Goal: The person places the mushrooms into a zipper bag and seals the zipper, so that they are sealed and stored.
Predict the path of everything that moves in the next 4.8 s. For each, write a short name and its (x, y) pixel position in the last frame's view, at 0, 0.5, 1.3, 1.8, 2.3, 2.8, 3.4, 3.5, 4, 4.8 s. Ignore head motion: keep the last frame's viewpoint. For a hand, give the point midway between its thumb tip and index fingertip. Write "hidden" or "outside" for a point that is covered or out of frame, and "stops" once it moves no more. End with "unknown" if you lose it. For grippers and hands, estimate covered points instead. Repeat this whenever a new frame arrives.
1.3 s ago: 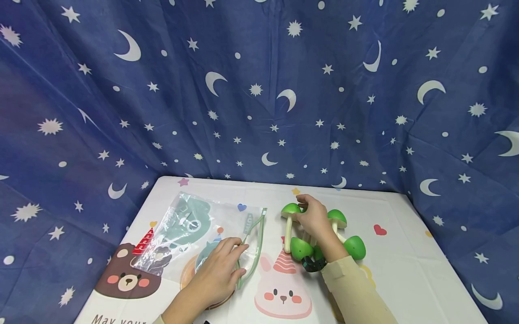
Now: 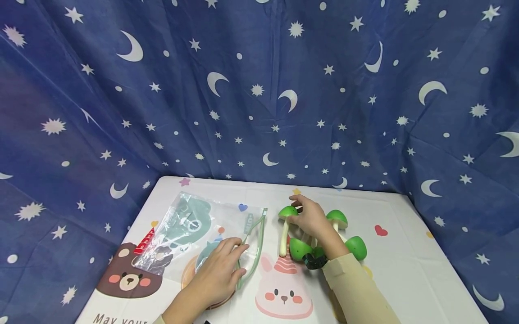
green-capped toy mushroom: (286, 222) (284, 222) (280, 222) (276, 225) (273, 229) (268, 234) (262, 237) stops
right hand: (288, 207) (287, 208) (286, 211) (282, 216) (279, 221) (274, 227) (267, 230) (267, 230) (264, 230) (260, 234)

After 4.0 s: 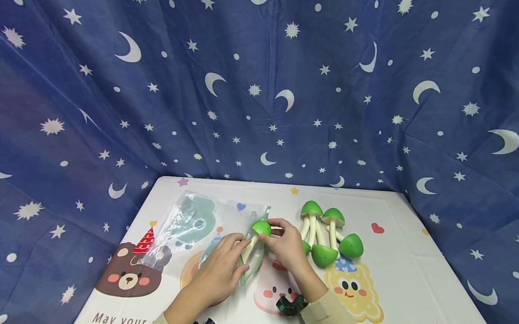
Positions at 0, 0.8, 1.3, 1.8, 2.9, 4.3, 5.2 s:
green-capped toy mushroom: (257, 236) (256, 235) (255, 235) (253, 236) (245, 233) (230, 231) (228, 230)
right hand: (262, 229) (258, 233) (259, 233) (261, 233) (258, 234) (253, 234) (257, 231)

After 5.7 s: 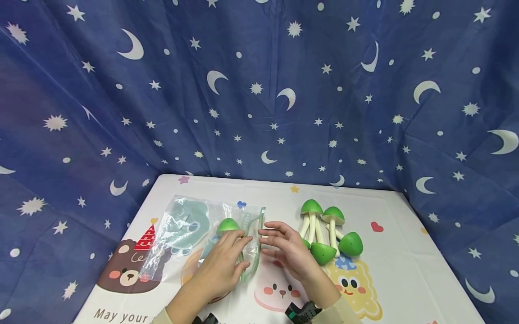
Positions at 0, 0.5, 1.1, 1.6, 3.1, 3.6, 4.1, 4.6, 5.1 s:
green-capped toy mushroom: (305, 237) (305, 237) (305, 237) (298, 241) (293, 241) (279, 242) (264, 249) (261, 254) (263, 258)
right hand: (264, 231) (276, 233) (295, 230) (300, 235) (293, 240) (280, 244) (265, 253) (263, 260) (267, 260)

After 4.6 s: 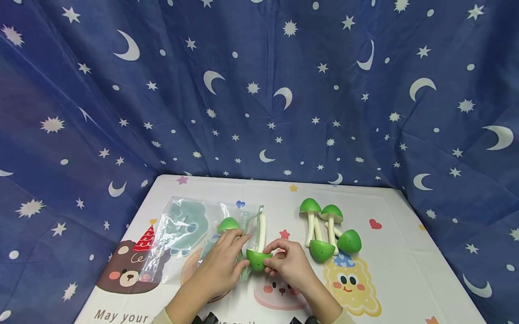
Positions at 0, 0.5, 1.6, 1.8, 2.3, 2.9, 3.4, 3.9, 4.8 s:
green-capped toy mushroom: (259, 252) (260, 254) (251, 250) (251, 250) (247, 249) (246, 250) (243, 249) (241, 250) (226, 224)
right hand: (262, 259) (266, 259) (252, 253) (249, 251) (250, 245) (258, 241) (254, 240) (254, 245) (249, 242)

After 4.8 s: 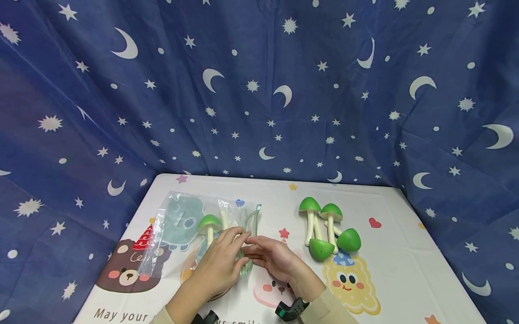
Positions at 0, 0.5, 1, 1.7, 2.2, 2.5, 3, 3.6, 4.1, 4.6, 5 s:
right hand: (249, 241) (257, 237) (269, 231) (290, 214) (302, 207) (307, 203) (313, 198) (314, 200) (311, 202) stops

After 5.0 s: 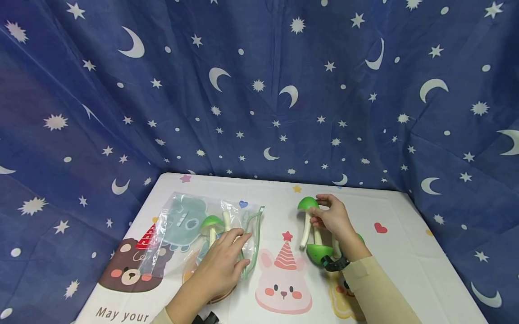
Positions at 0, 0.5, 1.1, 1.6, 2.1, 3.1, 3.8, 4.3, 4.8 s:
green-capped toy mushroom: (308, 213) (302, 213) (290, 221) (280, 229) (271, 232) (256, 235) (253, 236) (251, 235) (246, 233)
right hand: (313, 203) (306, 202) (294, 209) (285, 217) (278, 222) (264, 228) (261, 228) (255, 232) (262, 228)

